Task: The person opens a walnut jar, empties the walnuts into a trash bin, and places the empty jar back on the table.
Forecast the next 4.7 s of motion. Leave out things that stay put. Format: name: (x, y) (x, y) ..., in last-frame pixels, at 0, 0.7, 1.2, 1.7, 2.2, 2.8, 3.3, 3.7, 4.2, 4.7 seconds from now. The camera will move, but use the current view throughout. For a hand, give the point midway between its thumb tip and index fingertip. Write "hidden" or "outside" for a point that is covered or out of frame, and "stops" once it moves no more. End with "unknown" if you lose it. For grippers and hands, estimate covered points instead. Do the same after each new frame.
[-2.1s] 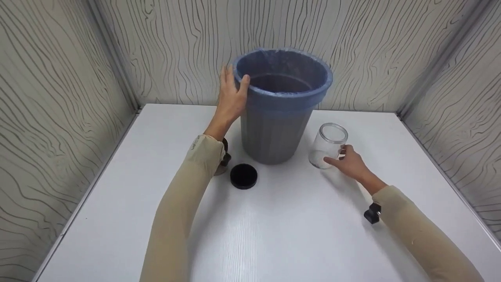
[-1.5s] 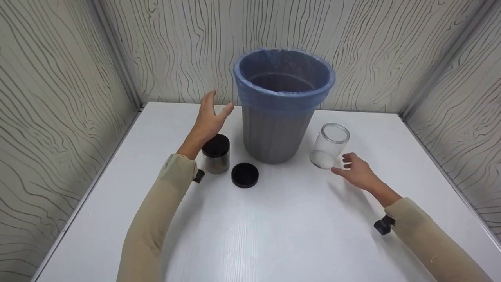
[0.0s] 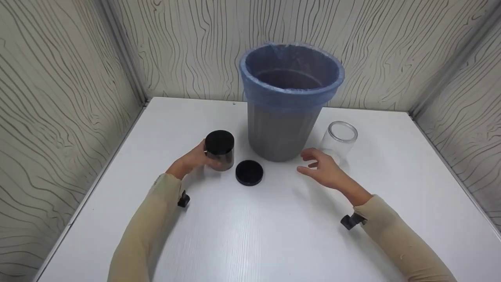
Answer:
clear walnut jar: (221, 157) (221, 154) (229, 150) (250, 155) (265, 158) (274, 159) (277, 162) (279, 162) (280, 165) (281, 168)
black round jar lid: (219, 142) (224, 140) (237, 140) (261, 147) (277, 152) (288, 152) (290, 152) (292, 152) (292, 154) (294, 158)
left hand: (225, 158) (228, 157) (236, 155) (258, 162) (274, 167) (283, 168) (284, 170) (287, 171) (288, 172) (288, 177)
right hand: (305, 168) (291, 167) (287, 165) (289, 158) (289, 153) (290, 153) (290, 152) (291, 153) (292, 155) (292, 161)

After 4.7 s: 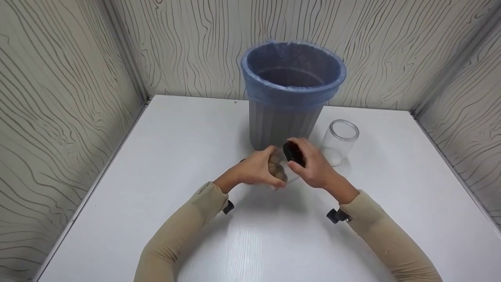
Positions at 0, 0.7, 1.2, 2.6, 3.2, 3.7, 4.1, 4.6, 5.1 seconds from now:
right hand: (293, 158) (295, 160) (296, 150) (299, 160) (302, 151) (303, 155) (301, 159) stops

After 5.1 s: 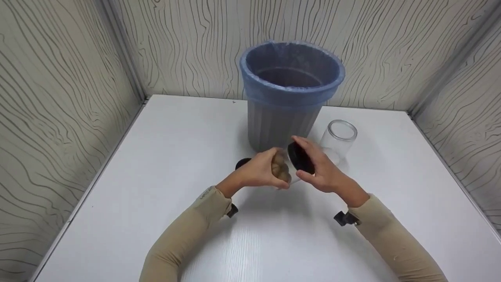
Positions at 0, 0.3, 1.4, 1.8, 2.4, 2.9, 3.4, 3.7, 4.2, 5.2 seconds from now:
clear walnut jar: (285, 166) (286, 165) (286, 169) (286, 169) (285, 169) (283, 166) (282, 163) (279, 161) (273, 158) (266, 156)
black round jar lid: (301, 157) (301, 155) (302, 161) (303, 161) (304, 159) (308, 159) (313, 158) (316, 157) (318, 158) (319, 162)
left hand: (293, 176) (295, 175) (294, 178) (295, 178) (293, 178) (291, 176) (287, 174) (283, 172) (278, 170) (272, 167)
right hand: (300, 161) (301, 153) (300, 164) (302, 164) (303, 162) (306, 162) (311, 161) (314, 159) (316, 160) (317, 165)

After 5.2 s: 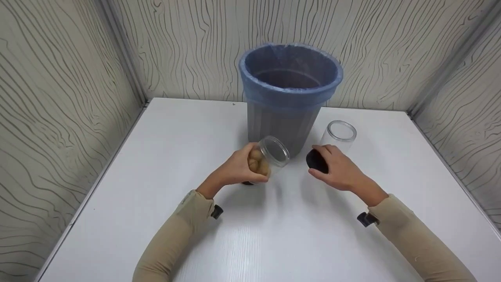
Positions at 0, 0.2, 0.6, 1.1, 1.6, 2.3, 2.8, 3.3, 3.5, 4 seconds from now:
black round jar lid: (319, 162) (319, 163) (317, 168) (316, 171) (315, 174) (313, 176) stops
right hand: (316, 165) (316, 166) (315, 172) (314, 175) (313, 179) (312, 182) (310, 182) (309, 183) (309, 182) (310, 175)

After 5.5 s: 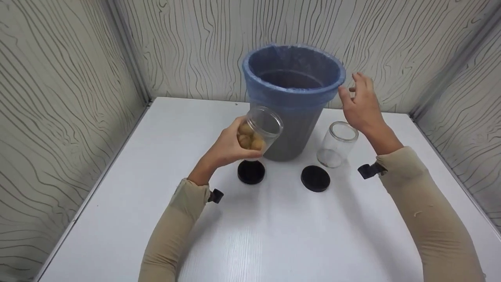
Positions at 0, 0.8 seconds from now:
clear walnut jar: (258, 132) (250, 101)
left hand: (265, 141) (254, 111)
right hand: (352, 87) (346, 78)

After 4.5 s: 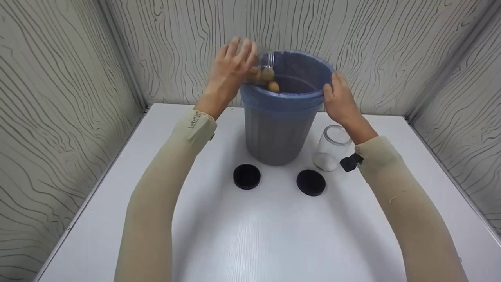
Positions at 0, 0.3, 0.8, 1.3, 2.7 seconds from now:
clear walnut jar: (254, 65) (254, 66) (255, 63) (251, 54) (255, 50)
left hand: (249, 63) (249, 64) (250, 60) (244, 54) (255, 57)

